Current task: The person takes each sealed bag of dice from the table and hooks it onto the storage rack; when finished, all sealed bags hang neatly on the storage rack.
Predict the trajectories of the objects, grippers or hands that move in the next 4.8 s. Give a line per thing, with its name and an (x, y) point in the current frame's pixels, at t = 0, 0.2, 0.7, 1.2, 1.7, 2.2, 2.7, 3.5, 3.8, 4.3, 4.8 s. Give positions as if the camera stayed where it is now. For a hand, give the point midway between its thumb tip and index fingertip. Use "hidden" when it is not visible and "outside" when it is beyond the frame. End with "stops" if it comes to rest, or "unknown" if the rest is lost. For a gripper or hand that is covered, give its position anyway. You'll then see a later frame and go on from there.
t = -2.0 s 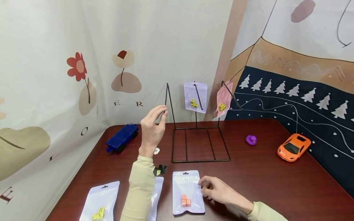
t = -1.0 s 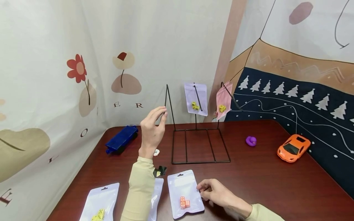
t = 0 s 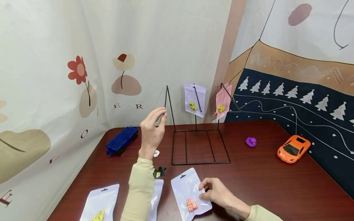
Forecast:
lavender bag with orange dice: (191, 194) (191, 192) (192, 188) (188, 177) (195, 157) (200, 143) (203, 133) (197, 127) (197, 123) (195, 115) (193, 108)
right hand: (195, 195) (196, 193) (197, 187) (195, 179) (203, 163) (208, 150) (210, 139) (204, 133) (203, 129) (200, 121) (198, 113)

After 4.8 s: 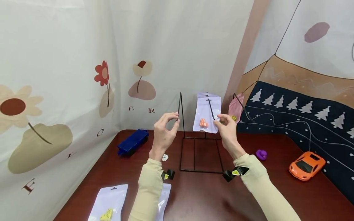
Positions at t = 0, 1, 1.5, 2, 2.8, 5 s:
right hand: (210, 120) (213, 118) (224, 118) (245, 118) (246, 121) (242, 122)

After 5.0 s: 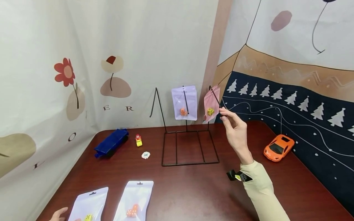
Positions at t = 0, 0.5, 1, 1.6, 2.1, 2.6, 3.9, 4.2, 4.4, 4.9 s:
lavender bag with yellow dice: (88, 208) (92, 203) (96, 198) (104, 167) (133, 144) (145, 138) (151, 132) (152, 131) (153, 129) (152, 122)

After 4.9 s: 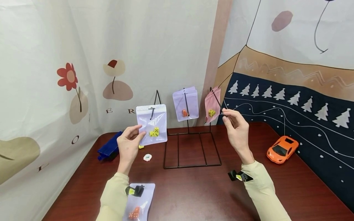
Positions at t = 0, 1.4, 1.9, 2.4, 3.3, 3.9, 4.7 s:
lavender bag with yellow dice: (152, 125) (156, 110) (157, 108) (156, 107) (158, 105) stops
left hand: (138, 129) (144, 112) (145, 110) (144, 110) (142, 122) (135, 145) (117, 183)

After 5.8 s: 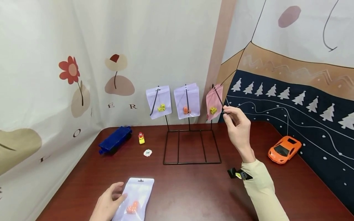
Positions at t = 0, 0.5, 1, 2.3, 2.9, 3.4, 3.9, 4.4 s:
lavender bag with orange dice: (134, 200) (136, 200) (138, 194) (148, 161) (148, 139) (147, 134) (151, 129) (155, 123)
left hand: (119, 191) (119, 195) (121, 191) (133, 162) (133, 141) (132, 135) (135, 130) (138, 123)

